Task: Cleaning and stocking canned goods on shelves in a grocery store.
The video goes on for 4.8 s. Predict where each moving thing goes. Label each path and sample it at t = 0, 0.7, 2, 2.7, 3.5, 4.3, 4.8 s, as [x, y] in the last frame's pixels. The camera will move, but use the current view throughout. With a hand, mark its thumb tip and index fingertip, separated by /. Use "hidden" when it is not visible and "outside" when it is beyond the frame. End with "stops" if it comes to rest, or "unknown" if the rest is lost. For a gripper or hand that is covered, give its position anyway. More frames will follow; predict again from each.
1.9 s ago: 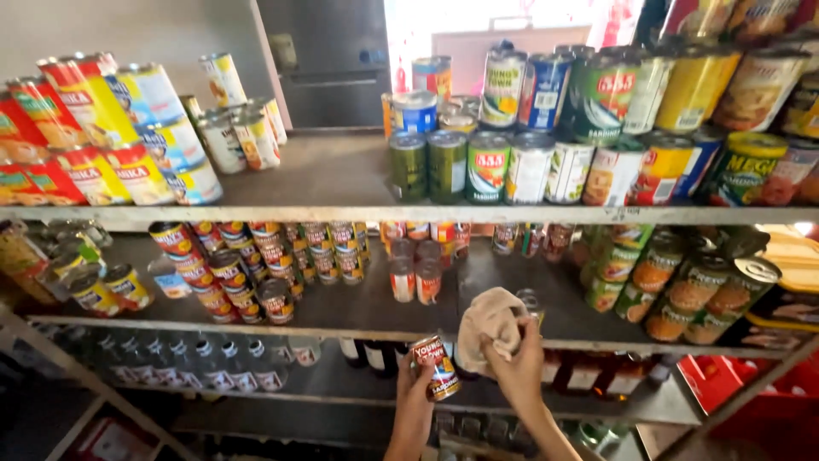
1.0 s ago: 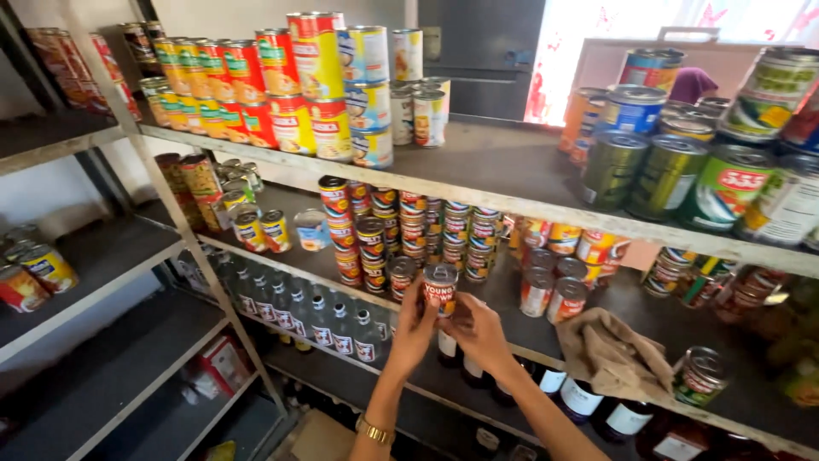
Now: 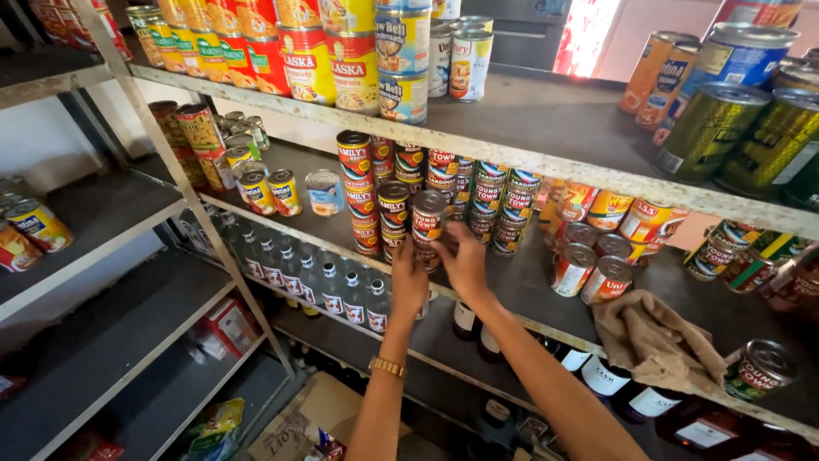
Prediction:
beige cleaning cloth: [655, 341] [655, 341] [812, 388] outside outside outside outside
green Young's Town sardine can: [758, 370] [758, 370] [758, 364] outside outside outside outside
left hand: [416, 258]/[408, 232] [458, 307]/[434, 276] [803, 391]/[773, 348] outside outside outside outside
right hand: [431, 242]/[442, 227] [471, 314]/[467, 299] outside outside outside outside outside

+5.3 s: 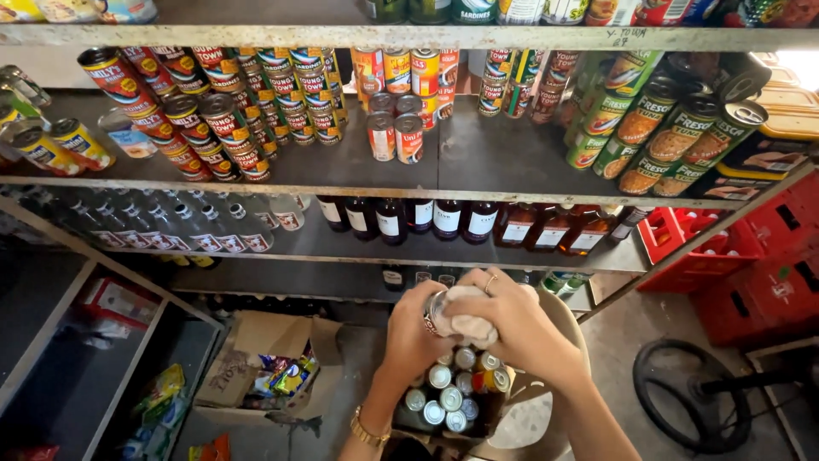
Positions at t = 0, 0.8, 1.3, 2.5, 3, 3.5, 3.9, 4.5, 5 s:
beige cleaning cloth: [466, 314] [465, 323] [498, 279] [458, 294] [459, 277] [449, 279] [440, 302] [469, 276] [464, 290]
green Young's Town sardine can: [435, 314] [435, 308] [439, 295] [429, 302] [432, 306] [433, 318] [413, 298] [424, 276] [423, 276]
left hand: [466, 336]/[447, 296] [461, 325]/[439, 288] [427, 276]/[432, 273] [407, 272]/[426, 275] [427, 300]/[411, 271] [410, 282]/[434, 285] [398, 275]/[419, 273] [397, 255]/[420, 248] [398, 257]/[433, 254]
right hand: [477, 335]/[450, 307] [463, 332]/[450, 307] [511, 270]/[501, 246] [454, 292]/[454, 263] [448, 277]/[443, 261] [434, 284]/[438, 248] [429, 309]/[441, 269] [467, 272]/[461, 257] [450, 293]/[462, 259]

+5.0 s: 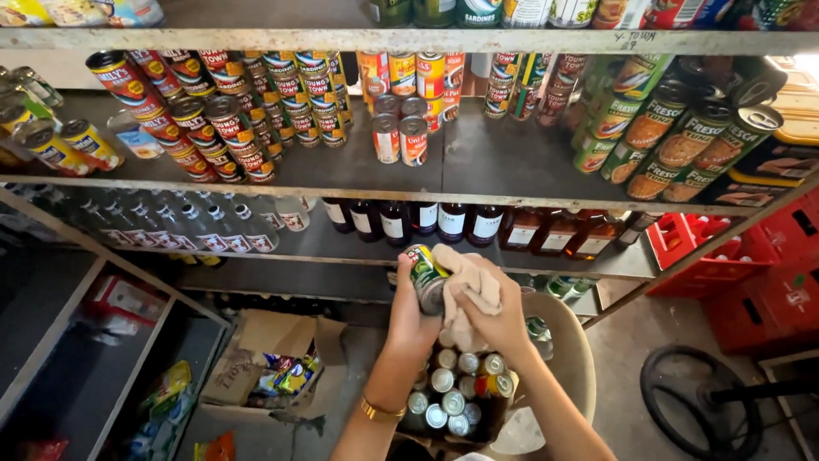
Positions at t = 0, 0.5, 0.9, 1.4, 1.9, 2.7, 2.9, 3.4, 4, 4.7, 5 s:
beige cleaning cloth: [468, 292] [470, 297] [446, 295] [456, 305] [465, 299] [449, 303] [453, 287] [451, 296] [476, 287] [492, 289] [487, 295]
green Young's Town sardine can: [427, 278] [430, 287] [416, 274] [422, 292] [429, 300] [421, 291] [419, 300] [424, 290] [437, 306] [457, 309] [454, 313]
left hand: [403, 259]/[438, 256] [407, 270]/[443, 267] [403, 276]/[439, 267] [391, 280]/[422, 271] [394, 278]/[424, 273] [406, 276]/[423, 275] [406, 281]/[432, 276] [402, 275]/[421, 276] [447, 306]/[440, 287] [484, 331]/[464, 285] [488, 335]/[472, 289]
right hand: [454, 296]/[466, 262] [454, 292]/[465, 267] [440, 311]/[441, 279] [447, 309]/[454, 273] [456, 293]/[455, 266] [444, 304]/[451, 268] [439, 301]/[441, 263] [444, 318]/[453, 277] [474, 275]/[471, 258] [474, 297]/[474, 267] [471, 316]/[465, 278]

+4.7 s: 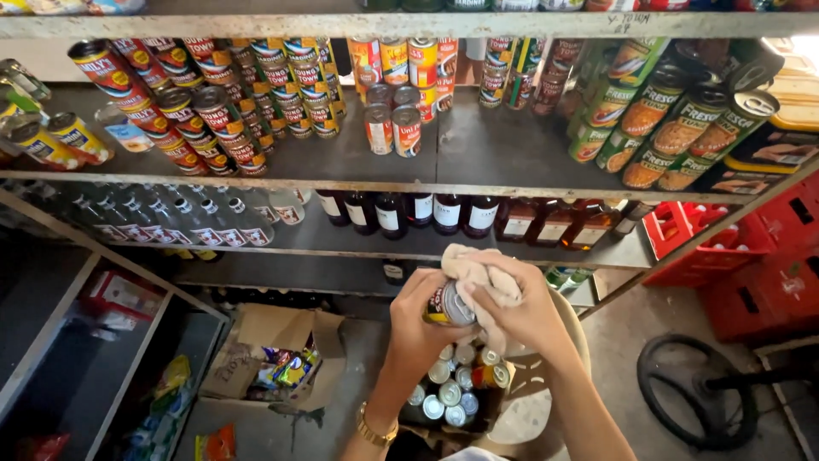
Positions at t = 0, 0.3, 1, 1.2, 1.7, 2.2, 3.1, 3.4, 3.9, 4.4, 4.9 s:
beige cleaning cloth: [484, 284] [478, 290] [478, 279] [484, 284] [434, 294] [426, 300] [451, 317] [431, 298] [437, 316] [427, 307] [422, 298]
green Young's Town sardine can: [448, 305] [445, 308] [444, 303] [421, 291] [410, 283] [403, 286] [404, 296] [406, 311] [409, 307] [410, 316] [397, 289]
left hand: [475, 326]/[454, 280] [479, 331]/[463, 284] [464, 321]/[444, 278] [443, 295]/[422, 265] [390, 272]/[430, 270] [384, 278]/[429, 274] [375, 276]/[408, 276] [392, 281]/[412, 275] [379, 280]/[406, 279] [381, 286]/[414, 277] [377, 277]/[408, 275]
right hand: [465, 292]/[465, 262] [462, 312]/[455, 273] [458, 283]/[456, 258] [480, 268]/[479, 246] [436, 322]/[416, 300] [436, 325]/[412, 300] [456, 334]/[433, 309] [429, 323]/[425, 270] [432, 288]/[418, 275] [422, 299]/[417, 269] [408, 327]/[421, 275]

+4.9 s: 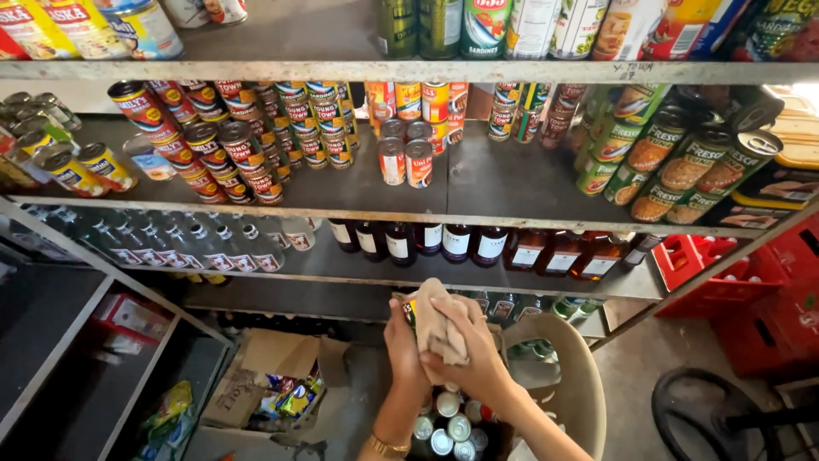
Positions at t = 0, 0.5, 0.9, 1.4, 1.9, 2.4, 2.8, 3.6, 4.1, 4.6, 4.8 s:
beige cleaning cloth: [439, 324] [461, 283] [479, 206] [454, 195] [471, 199] stops
green Young's Town sardine can: [412, 314] [429, 259] [422, 233] [357, 215] [319, 190] [321, 179] [301, 162] stops
left hand: [392, 301]/[422, 300] [422, 255]/[434, 250] [414, 228]/[418, 225] [357, 215]/[357, 205] [327, 197]/[307, 178] [324, 192]/[309, 173] [315, 196]/[298, 171] [320, 197]/[309, 174] [327, 203]/[316, 188] [466, 160]/[467, 149] [505, 147]/[502, 139]
right hand: [424, 354]/[437, 301] [462, 285]/[483, 251] [473, 220]/[493, 197] [453, 180]/[458, 169] [382, 194]/[374, 181] [337, 193]/[341, 185] [322, 197]/[316, 175] [326, 201]/[318, 172] [342, 199]/[334, 179] [513, 167]/[510, 154] [544, 145]/[544, 136]

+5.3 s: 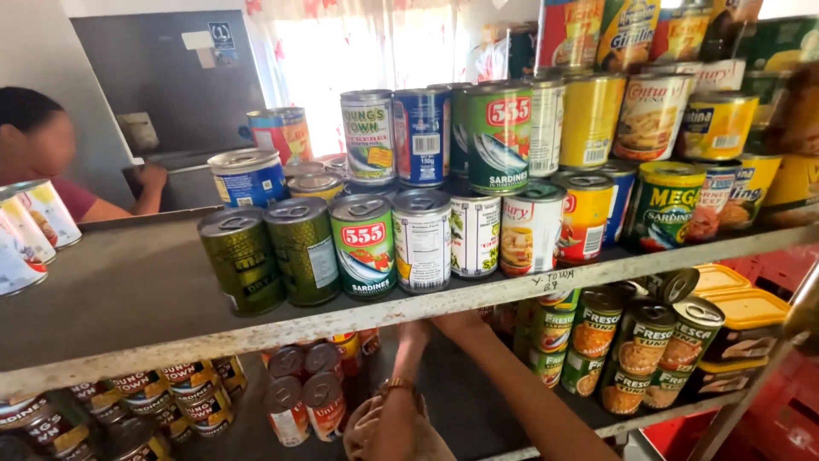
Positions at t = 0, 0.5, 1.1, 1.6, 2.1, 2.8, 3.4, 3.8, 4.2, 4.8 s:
stack of two Young's Town sardine cans: [419, 327] [425, 335] [287, 433] [291, 439] stops
stack of two sardine cans, green over red: [448, 316] [448, 316] [448, 316] [448, 316] [451, 305] [461, 332] [446, 396] [415, 412] [432, 401] [432, 401]
left hand: [433, 305]/[427, 297] [423, 339]/[407, 318] [320, 445]/[290, 423] [330, 455]/[285, 445] [455, 305]/[443, 305] [463, 316]/[458, 316] [458, 425]/[433, 398] [432, 439]/[408, 412] [523, 417]/[505, 401] [475, 277]/[472, 280]
right hand: [424, 304]/[425, 286] [417, 339]/[430, 310] [285, 453]/[301, 407] [330, 435]/[330, 380] [467, 298]/[469, 291] [461, 319]/[462, 304] [440, 399]/[441, 360] [413, 418]/[408, 374] [483, 343]/[485, 315] [479, 279]/[481, 269]

